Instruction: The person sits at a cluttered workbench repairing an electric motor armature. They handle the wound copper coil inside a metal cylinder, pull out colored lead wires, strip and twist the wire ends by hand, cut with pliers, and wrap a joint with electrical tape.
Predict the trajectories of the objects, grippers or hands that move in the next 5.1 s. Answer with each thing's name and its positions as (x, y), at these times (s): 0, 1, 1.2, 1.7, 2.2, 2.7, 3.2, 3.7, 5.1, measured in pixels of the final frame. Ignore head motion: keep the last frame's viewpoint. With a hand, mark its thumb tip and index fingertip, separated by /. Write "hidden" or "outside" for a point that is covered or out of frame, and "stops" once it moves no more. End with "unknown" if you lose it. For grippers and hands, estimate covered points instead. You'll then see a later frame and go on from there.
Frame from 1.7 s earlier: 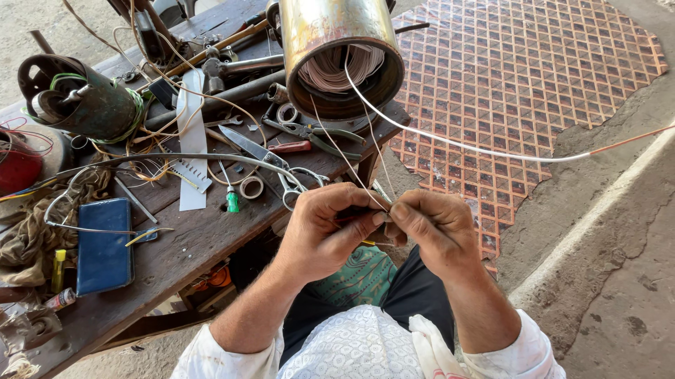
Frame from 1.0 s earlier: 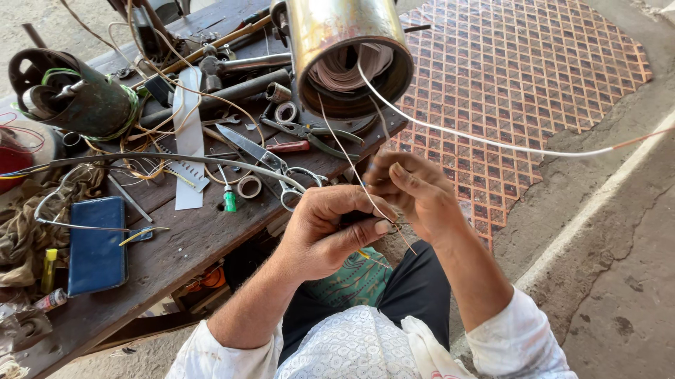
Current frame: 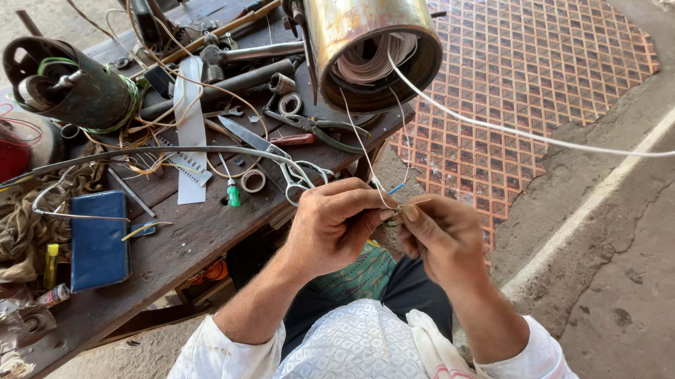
dark-handled pliers: (319, 126) (319, 126) (319, 126) (319, 126) (319, 126) (319, 126) (319, 126) (319, 126) (340, 145)
grey cable with red, yellow and blue leads: (213, 148) (215, 148) (214, 148) (220, 149) (217, 150) (214, 149) (216, 152) (219, 151) (200, 157)
left hand: (388, 209)/(391, 202) (384, 208)/(390, 201) (386, 206)/(392, 199) (389, 207)/(396, 199) (388, 207)/(393, 199) (386, 204)/(395, 197) (388, 211)/(392, 203) (388, 208)/(393, 201) (364, 228)/(373, 218)
right hand: (416, 211)/(411, 210) (403, 213)/(411, 200) (400, 209)/(404, 204) (403, 215)/(415, 203) (405, 204)/(414, 194) (395, 212)/(396, 203) (403, 214)/(414, 208) (404, 206)/(416, 196) (336, 155)/(353, 147)

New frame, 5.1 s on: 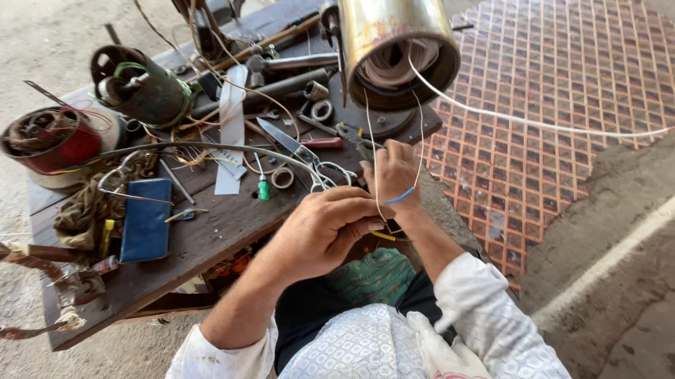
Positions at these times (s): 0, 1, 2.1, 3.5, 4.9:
dark-handled pliers: (364, 147) (434, 251) (436, 242) (436, 237) (365, 128)
grey cable with red, yellow and blue leads: (237, 147) (255, 145) (257, 141) (251, 141) (234, 144)
right hand: (361, 159)/(378, 153) (435, 282)/(433, 261) (441, 265)/(452, 248) (436, 255)/(459, 232) (324, 191)/(325, 173)

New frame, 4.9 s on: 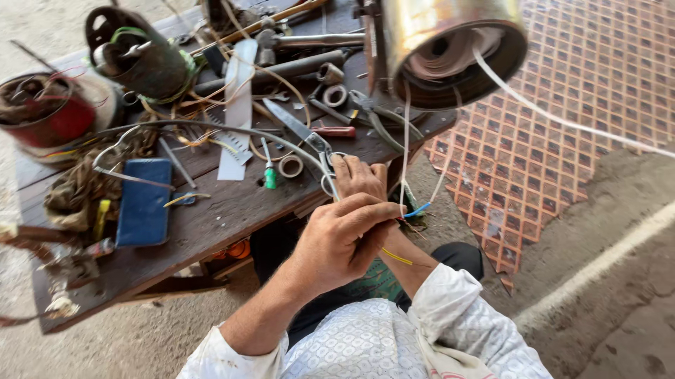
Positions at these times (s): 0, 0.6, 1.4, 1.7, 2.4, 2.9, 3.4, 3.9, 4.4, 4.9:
large steel scissors: (314, 141) (461, 222) (471, 214) (471, 212) (467, 214) (510, 209) (377, 165) (341, 117) stops
grey cable with red, yellow and blue leads: (248, 131) (279, 130) (305, 127) (302, 125) (303, 125) (306, 126) (268, 129) (265, 128) stops
short white winding wire: (406, 147) (402, 145) (406, 141) (403, 141) (404, 142) (405, 144) (407, 149) (414, 154) (395, 155) (395, 147)
left hand: (392, 227)/(400, 211) (426, 215)/(425, 204) (449, 208)/(461, 196) (444, 210)/(459, 198) (443, 212)/(452, 202) (440, 211)/(446, 196) (403, 230)/(405, 212) (420, 245)/(424, 216) (401, 237)/(400, 220) (390, 231)/(373, 204)
right hand: (333, 182)/(336, 164) (437, 249)/(433, 248) (405, 262)/(436, 218) (402, 256)/(434, 213) (405, 253)/(436, 219) (459, 236)/(451, 236) (384, 208)/(401, 200) (386, 223)/(384, 199) (379, 253)/(373, 243) (377, 251)/(376, 241)

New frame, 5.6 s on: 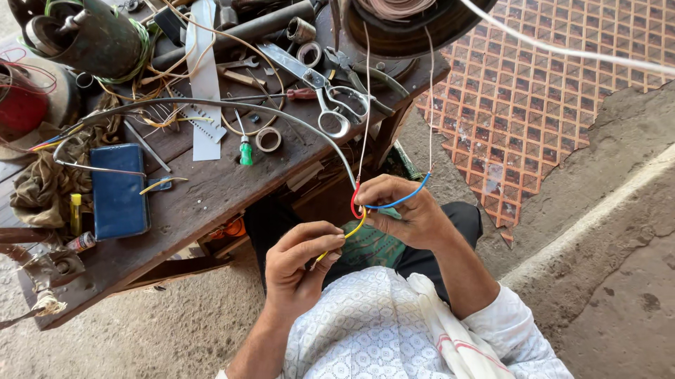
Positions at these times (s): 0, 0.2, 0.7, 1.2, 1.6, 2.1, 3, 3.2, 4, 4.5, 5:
grey cable with red, yellow and blue leads: (237, 105) (238, 105) (230, 104) (233, 106) (231, 108) (253, 118) (227, 117) (227, 117) (238, 110) stops
long white winding wire with copper tip: (580, 55) (580, 55) (580, 55) (580, 55) (580, 55) (585, 97) (514, 140) (480, 157) (421, 126) (412, 127) (408, 130)
left hand: (340, 252)/(342, 241) (340, 259)/(346, 251) (382, 238)/(376, 189) (339, 232)/(319, 220) (380, 223)/(388, 209) (414, 283)/(420, 272) (401, 237)/(403, 225) (404, 234)/(406, 223) (420, 224)/(424, 212) (412, 214)/(433, 203) (411, 226)/(422, 221)
right hand: (366, 220)/(365, 203) (363, 218)/(359, 197) (365, 222)/(360, 213) (362, 207)/(361, 196) (381, 225)/(375, 196) (438, 38)/outside (396, 40)/outside (399, 87)/(422, 68) (432, 225)/(451, 231) (429, 223)/(436, 230) (420, 167)/(435, 159)

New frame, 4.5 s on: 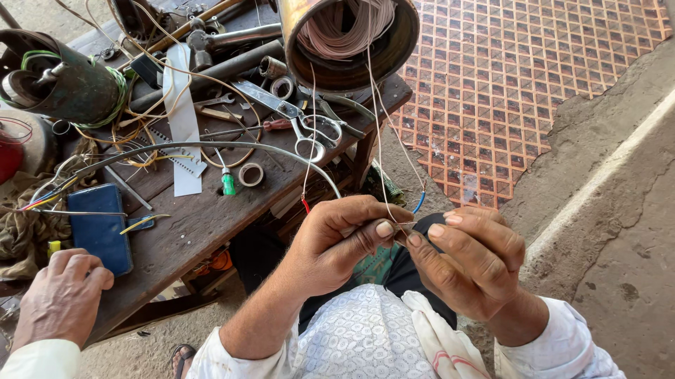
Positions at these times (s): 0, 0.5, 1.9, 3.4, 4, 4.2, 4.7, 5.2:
grey cable with red, yellow and blue leads: (217, 144) (213, 146) (204, 143) (197, 143) (190, 142) (188, 140) (204, 138) (208, 140)
long white winding wire with copper tip: (379, 147) (374, 150) (361, 133) (355, 132) (352, 129) (351, 128) (354, 131) (355, 133)
left hand: (391, 227)/(409, 215) (390, 238)/(400, 233) (369, 211)/(385, 199) (374, 220)/(387, 201) (372, 215)/(381, 201) (367, 216)/(375, 197) (372, 222)/(377, 206) (369, 226)/(376, 210)
right hand: (408, 234)/(414, 240) (394, 183)/(406, 174) (396, 213)/(396, 202) (402, 219)/(389, 202) (397, 216)/(396, 209) (399, 203)/(383, 203) (380, 226)/(386, 214) (381, 230)/(395, 217)

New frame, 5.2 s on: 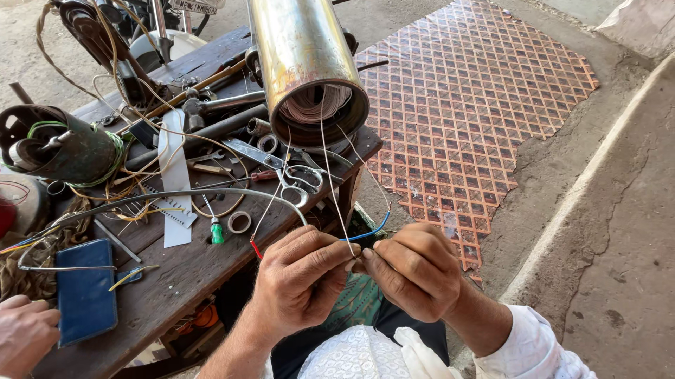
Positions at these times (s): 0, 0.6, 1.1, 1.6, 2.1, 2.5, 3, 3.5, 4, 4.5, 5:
dark-handled pliers: (310, 154) (310, 154) (310, 154) (312, 152) (392, 190) (419, 254) (404, 252) (397, 285) (393, 258) (388, 265) (393, 268)
left hand: (350, 261)/(354, 245) (352, 256)/(354, 244) (345, 258)/(349, 243) (343, 258)/(353, 239) (349, 255)/(355, 241) (351, 253)/(354, 241) (350, 251)/(354, 239) (347, 250)/(353, 240) (343, 249)/(346, 235) (342, 246)/(345, 234) (338, 251)/(340, 238)
right hand: (361, 263)/(371, 250) (373, 248)/(379, 237) (379, 261)/(375, 253) (334, 179)/(329, 163) (401, 201)/(391, 199) (411, 282)/(422, 272) (406, 282)/(417, 251) (418, 319)/(399, 289) (408, 279)/(419, 256) (392, 291)/(408, 250) (399, 292)/(403, 286)

